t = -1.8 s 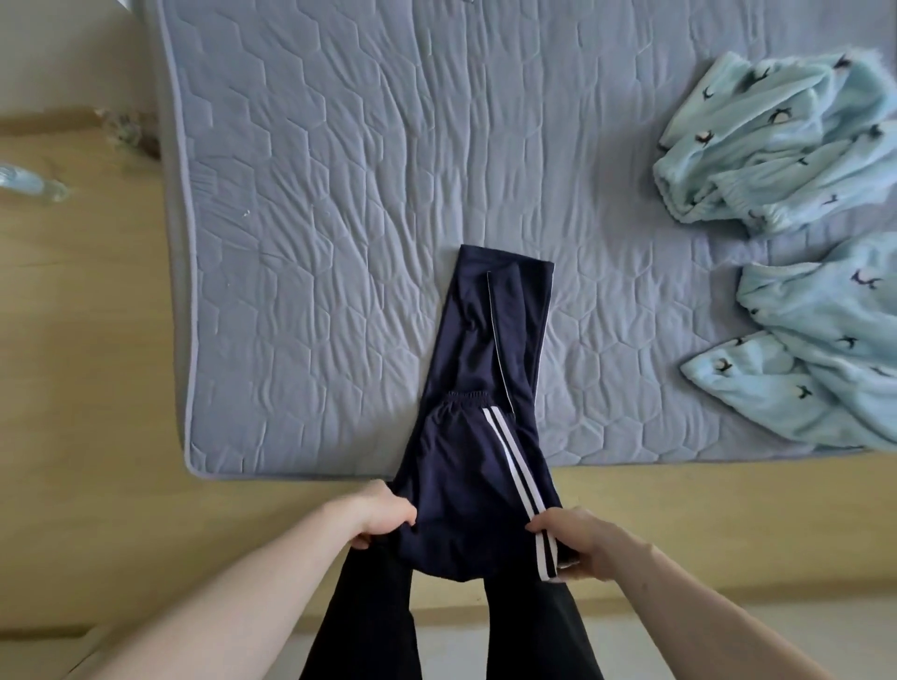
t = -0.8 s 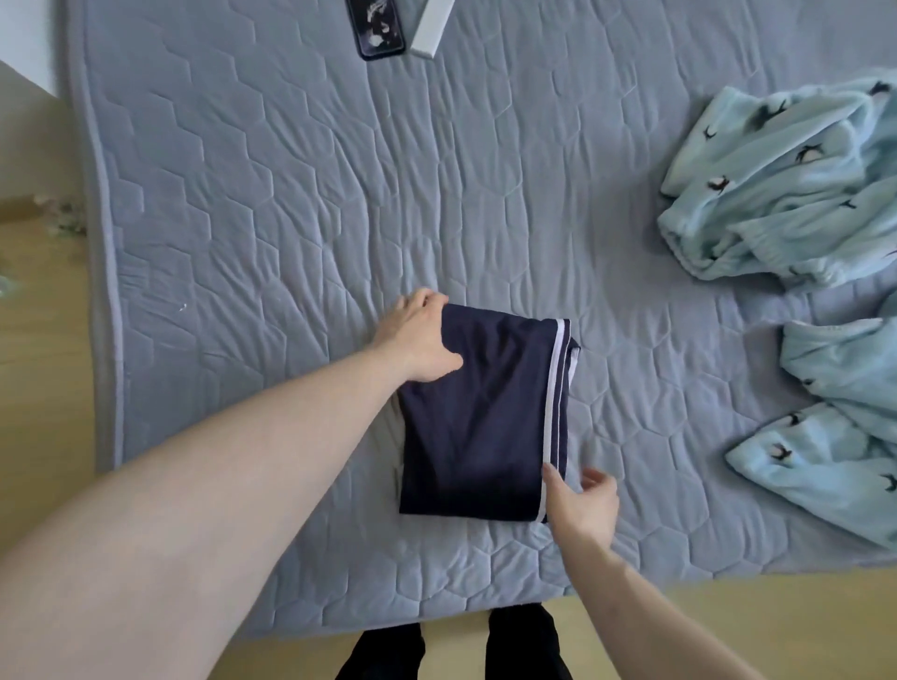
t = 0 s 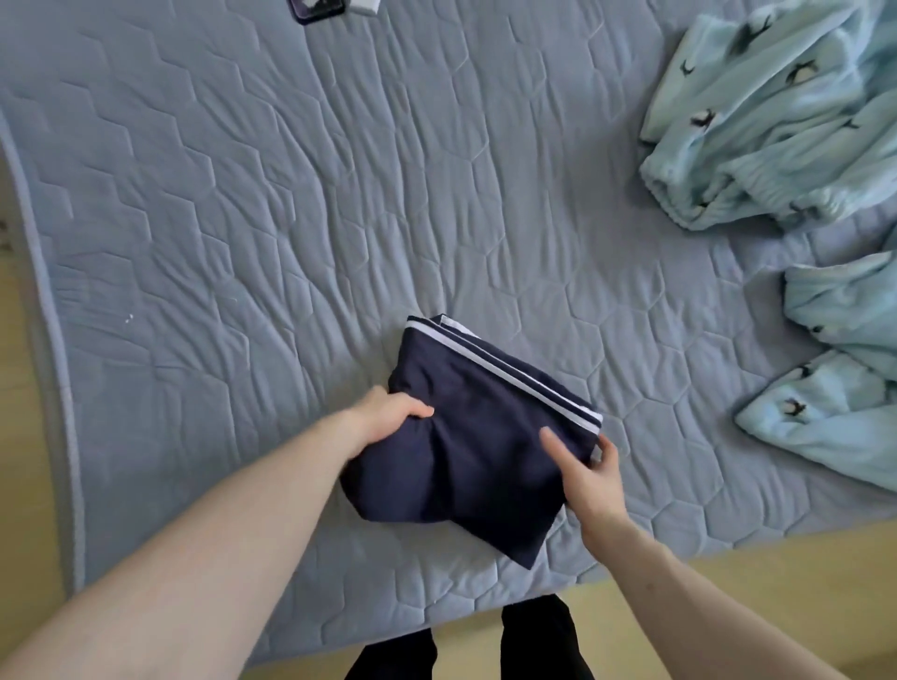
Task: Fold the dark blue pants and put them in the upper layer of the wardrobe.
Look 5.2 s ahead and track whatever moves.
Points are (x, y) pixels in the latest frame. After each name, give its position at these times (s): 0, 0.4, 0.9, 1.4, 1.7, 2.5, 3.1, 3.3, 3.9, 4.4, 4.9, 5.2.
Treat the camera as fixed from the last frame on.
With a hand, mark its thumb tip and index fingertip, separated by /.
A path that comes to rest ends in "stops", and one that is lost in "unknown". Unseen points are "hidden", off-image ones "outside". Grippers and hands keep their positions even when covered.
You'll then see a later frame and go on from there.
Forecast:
dark blue pants with white stripes: (474, 442) (441, 526) hidden hidden hidden hidden hidden hidden hidden hidden hidden hidden
left hand: (435, 417)/(410, 412) (391, 495)/(384, 474) unknown
right hand: (540, 434)/(578, 431) (522, 485)/(568, 444) unknown

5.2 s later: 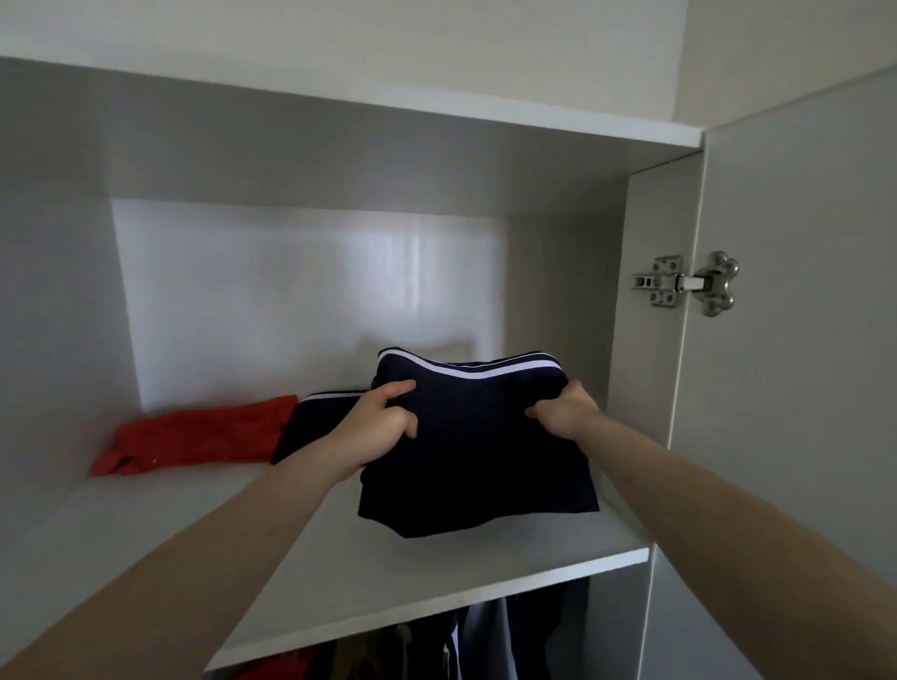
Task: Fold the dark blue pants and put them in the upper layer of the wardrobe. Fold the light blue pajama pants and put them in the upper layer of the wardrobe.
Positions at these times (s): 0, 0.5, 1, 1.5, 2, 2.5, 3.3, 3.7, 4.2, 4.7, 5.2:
dark blue pants with white stripes: (476, 443) (504, 405) (537, 402) (514, 401) (510, 403) (507, 411) (507, 411) (507, 411) hidden hidden hidden
left hand: (412, 432)/(420, 384) (464, 397)/(467, 360) (511, 398)/(507, 369) (439, 444)/(438, 417) (429, 447)/(423, 420) (426, 481)/(411, 450) (425, 609)/(418, 535) outside unknown
right hand: (529, 410)/(559, 395) (546, 378)/(562, 368) (526, 431)/(541, 417) (493, 428)/(510, 419) (491, 444)/(506, 425) (482, 477)/(494, 455) (498, 571)/(501, 523) outside unknown

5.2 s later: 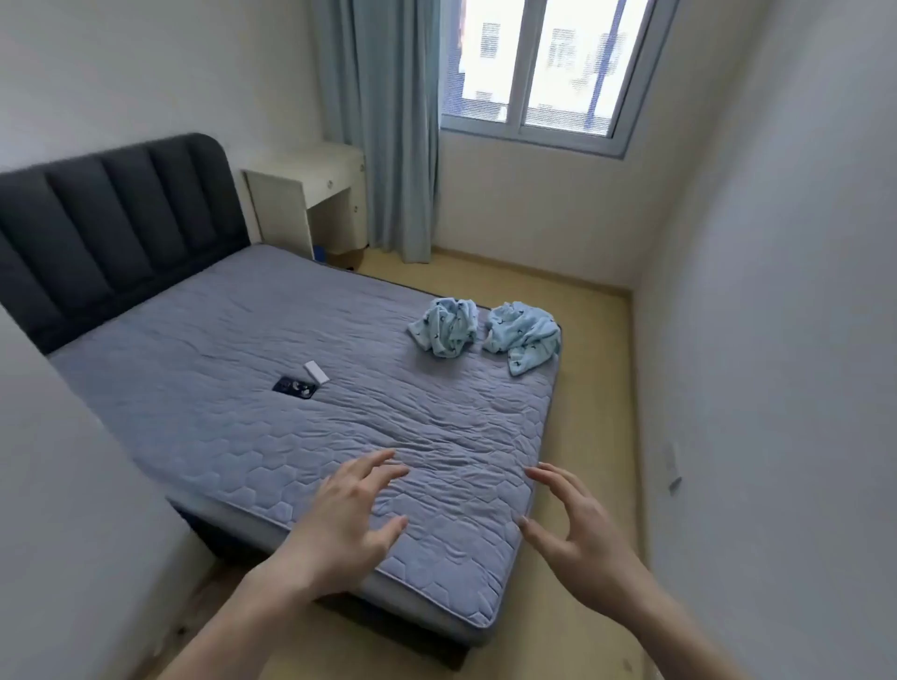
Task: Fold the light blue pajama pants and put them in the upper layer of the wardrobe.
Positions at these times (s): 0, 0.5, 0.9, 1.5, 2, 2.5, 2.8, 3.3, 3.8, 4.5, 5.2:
light blue pajama pants: (444, 327) (444, 327) (444, 327) (444, 327) (444, 327) (444, 327) (451, 327) (473, 303) (492, 363) (499, 383) (375, 212)
left hand: (406, 513)/(411, 463) (562, 394)/(557, 366) (569, 355)/(559, 336) (535, 302)/(524, 293) (497, 300)/(486, 296) (477, 330)/(467, 327) (476, 337)/(467, 335) (507, 310)/(470, 299) (499, 369)/(498, 358) (517, 364)/(517, 375) (358, 63)/(331, 69)
right hand: (520, 520)/(522, 470) (643, 420)/(640, 394) (642, 353)/(635, 338) (588, 297)/(582, 291) (526, 296)/(517, 294) (472, 321)/(472, 321) (470, 322)/(469, 323) (503, 255)/(505, 253) (533, 285)/(535, 283) (541, 326)/(551, 325) (444, 91)/(434, 90)

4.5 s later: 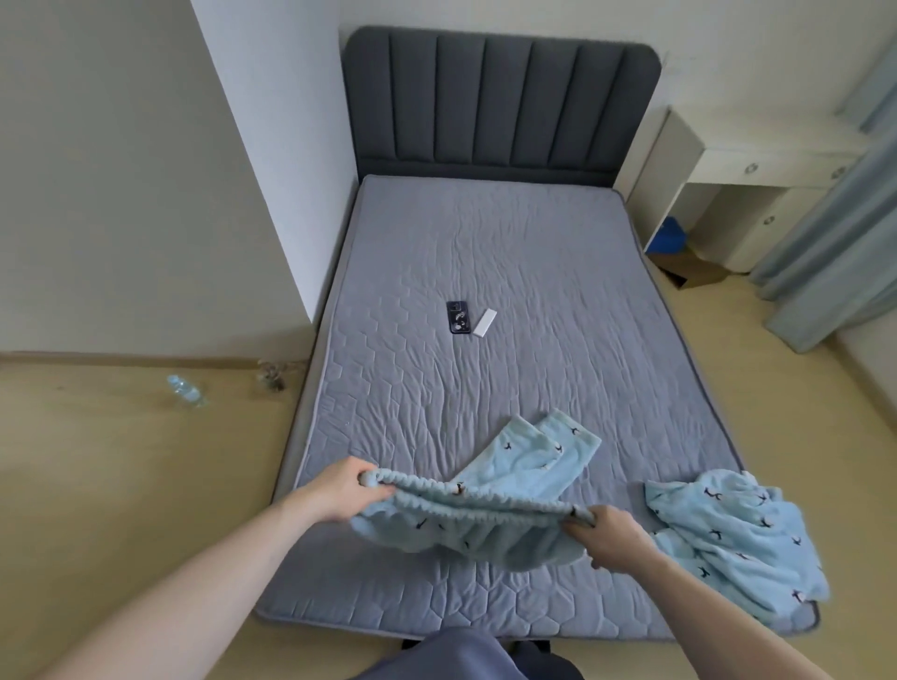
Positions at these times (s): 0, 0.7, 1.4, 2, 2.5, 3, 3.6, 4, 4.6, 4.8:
light blue pajama pants: (484, 502) (538, 178) (506, 150) (491, 237) (510, 98) (493, 216) (459, 448) (456, 476) (456, 478) (465, 471)
left hand: (396, 490)/(362, 495) outside outside outside/(400, 4) outside (379, 125)/(369, 139) (387, 530)/(382, 525) (404, 595)/(392, 599) (422, 558)/(427, 532) (471, 545)/(474, 519)
right hand: (562, 523)/(584, 543) outside outside (662, 9)/(656, 30) outside (635, 133)/(632, 140) (543, 531)/(551, 539) (519, 612)/(521, 612) (503, 574)/(505, 563) (528, 562)/(527, 552)

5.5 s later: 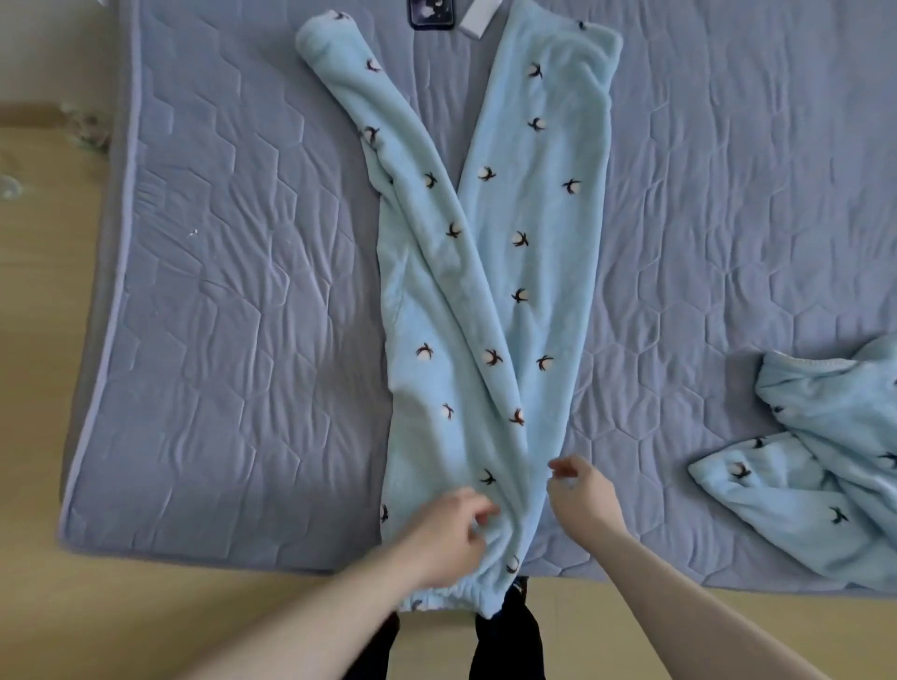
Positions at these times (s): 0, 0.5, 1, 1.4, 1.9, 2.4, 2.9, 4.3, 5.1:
light blue pajama pants: (476, 322) (473, 317) (501, 302) (501, 273) (496, 216) (518, 235) (526, 231) (499, 329) (491, 360)
left hand: (474, 530)/(496, 514) (371, 320)/(362, 293) (405, 232)/(330, 198) (429, 248)/(335, 205) (432, 239)/(326, 201) (434, 237)/(330, 201) (434, 240)/(330, 198) (424, 412)/(394, 401) (408, 585)/(394, 570)
right hand: (555, 480)/(550, 465) (476, 326)/(490, 317) (570, 359)/(579, 355) (449, 205)/(475, 174) (525, 57)/(520, 51) (561, 117)/(591, 67) (587, 16)/(590, 9) (505, 463)/(542, 462) (502, 630)/(503, 616)

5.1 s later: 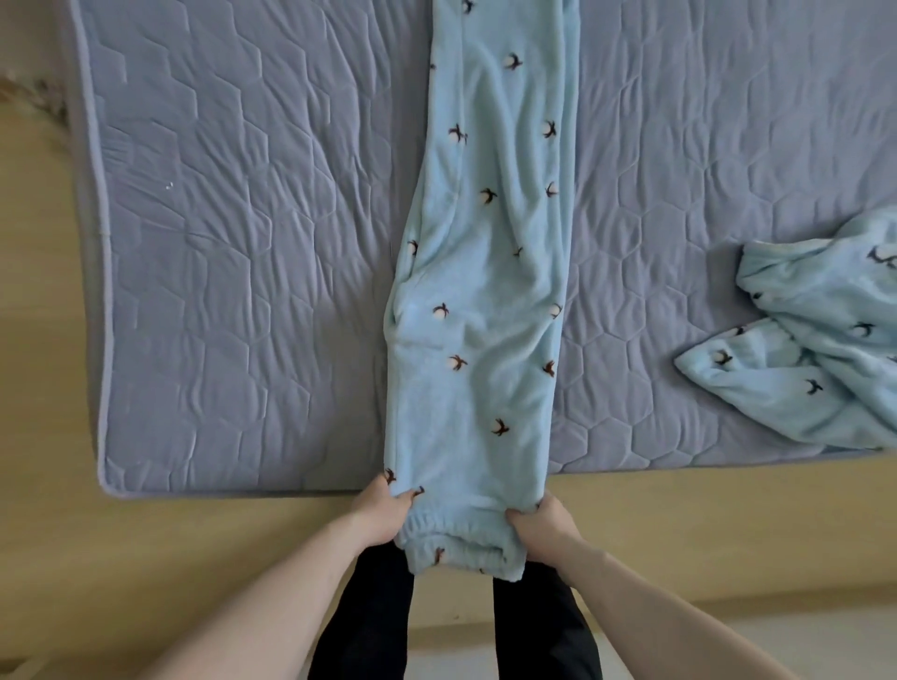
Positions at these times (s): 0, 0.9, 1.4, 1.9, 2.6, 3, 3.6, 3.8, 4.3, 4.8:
light blue pajama pants: (479, 280) (495, 210) (489, 196) (490, 200) (485, 371) (483, 385) (475, 279) (471, 270) (478, 286) (493, 339)
left hand: (422, 488)/(409, 480) (385, 289)/(405, 301) (415, 255)/(391, 244) (435, 309)/(413, 308) (418, 517)/(400, 515) (409, 445)/(383, 424) (396, 231)/(373, 238) (417, 242)/(388, 196) (491, 243)/(477, 203) (459, 321)/(447, 316)
right hand: (511, 515)/(512, 506) (577, 287)/(560, 308) (556, 259)/(586, 254) (522, 308)/(549, 313) (538, 504)/(552, 507) (555, 455)/(571, 466) (587, 246)/(577, 268) (533, 331)/(565, 340) (483, 339)/(501, 354) (535, 334)/(583, 314)

